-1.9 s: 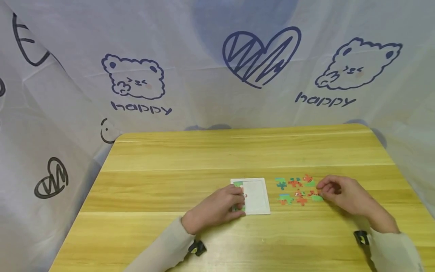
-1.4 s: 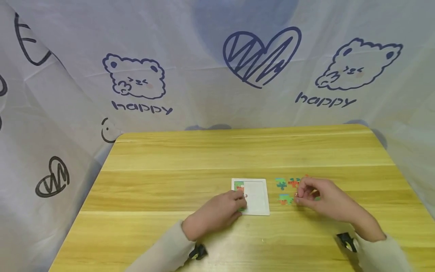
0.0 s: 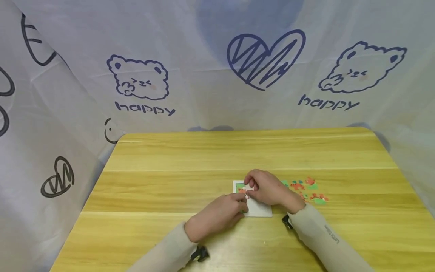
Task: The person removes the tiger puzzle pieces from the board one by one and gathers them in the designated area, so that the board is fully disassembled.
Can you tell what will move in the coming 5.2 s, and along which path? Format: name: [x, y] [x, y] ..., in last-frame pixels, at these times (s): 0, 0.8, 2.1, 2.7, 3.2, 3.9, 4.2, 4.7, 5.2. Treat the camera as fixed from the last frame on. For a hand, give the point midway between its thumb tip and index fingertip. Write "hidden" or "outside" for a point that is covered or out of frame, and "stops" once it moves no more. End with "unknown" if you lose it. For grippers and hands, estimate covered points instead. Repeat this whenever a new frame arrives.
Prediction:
green and orange corner puzzle piece: [241, 188] [243, 189] [269, 195] [285, 202] [292, 215] [290, 217] [291, 218] hidden hidden
right hand: [244, 185] [243, 185] [266, 190] [282, 196] [287, 208] [286, 213] [288, 213] [282, 210] [267, 206]

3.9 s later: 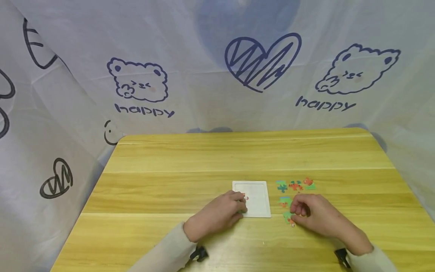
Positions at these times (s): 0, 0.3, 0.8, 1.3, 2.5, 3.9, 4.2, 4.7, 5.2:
tiger face edge puzzle piece: [245, 197] [245, 197] [245, 197] [245, 197] [245, 197] [240, 198] [248, 196] [269, 196] [288, 199]
left hand: [240, 211] [240, 211] [240, 211] [242, 209] [239, 197] stops
right hand: [285, 213] [287, 213] [281, 210] [266, 206] [243, 197] [241, 193] [248, 192] [268, 191] [286, 195]

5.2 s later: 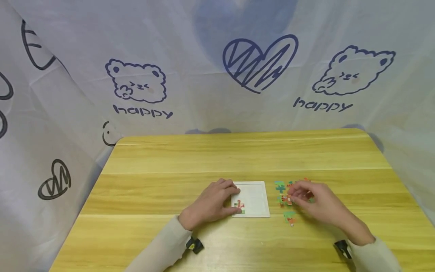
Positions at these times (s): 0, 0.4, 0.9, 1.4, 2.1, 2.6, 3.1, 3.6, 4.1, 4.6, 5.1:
tiger face edge puzzle piece: [286, 199] [296, 205] [303, 216] [306, 215] stops
lime green corner puzzle piece: [239, 206] [239, 206] [239, 206] [239, 206] [239, 206] [239, 206] [239, 206] [239, 206] [238, 206] [238, 207] [251, 202]
right hand: [284, 195] [293, 199] [299, 209] [301, 206] [288, 202] [263, 197] [246, 200] [238, 202] [238, 202] [237, 201] [247, 195]

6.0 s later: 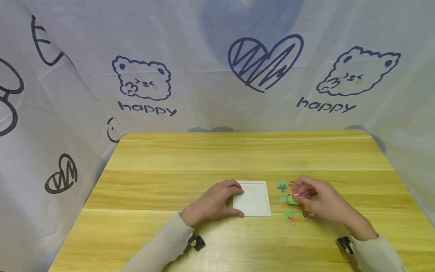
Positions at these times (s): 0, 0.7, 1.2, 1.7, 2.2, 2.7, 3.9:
lime green corner puzzle piece: [293, 199] [315, 207] [323, 212] [330, 212] [328, 213] hidden [322, 215]
right hand: [287, 192] [308, 199] [314, 203] [322, 204] [315, 209] [302, 213] [313, 206]

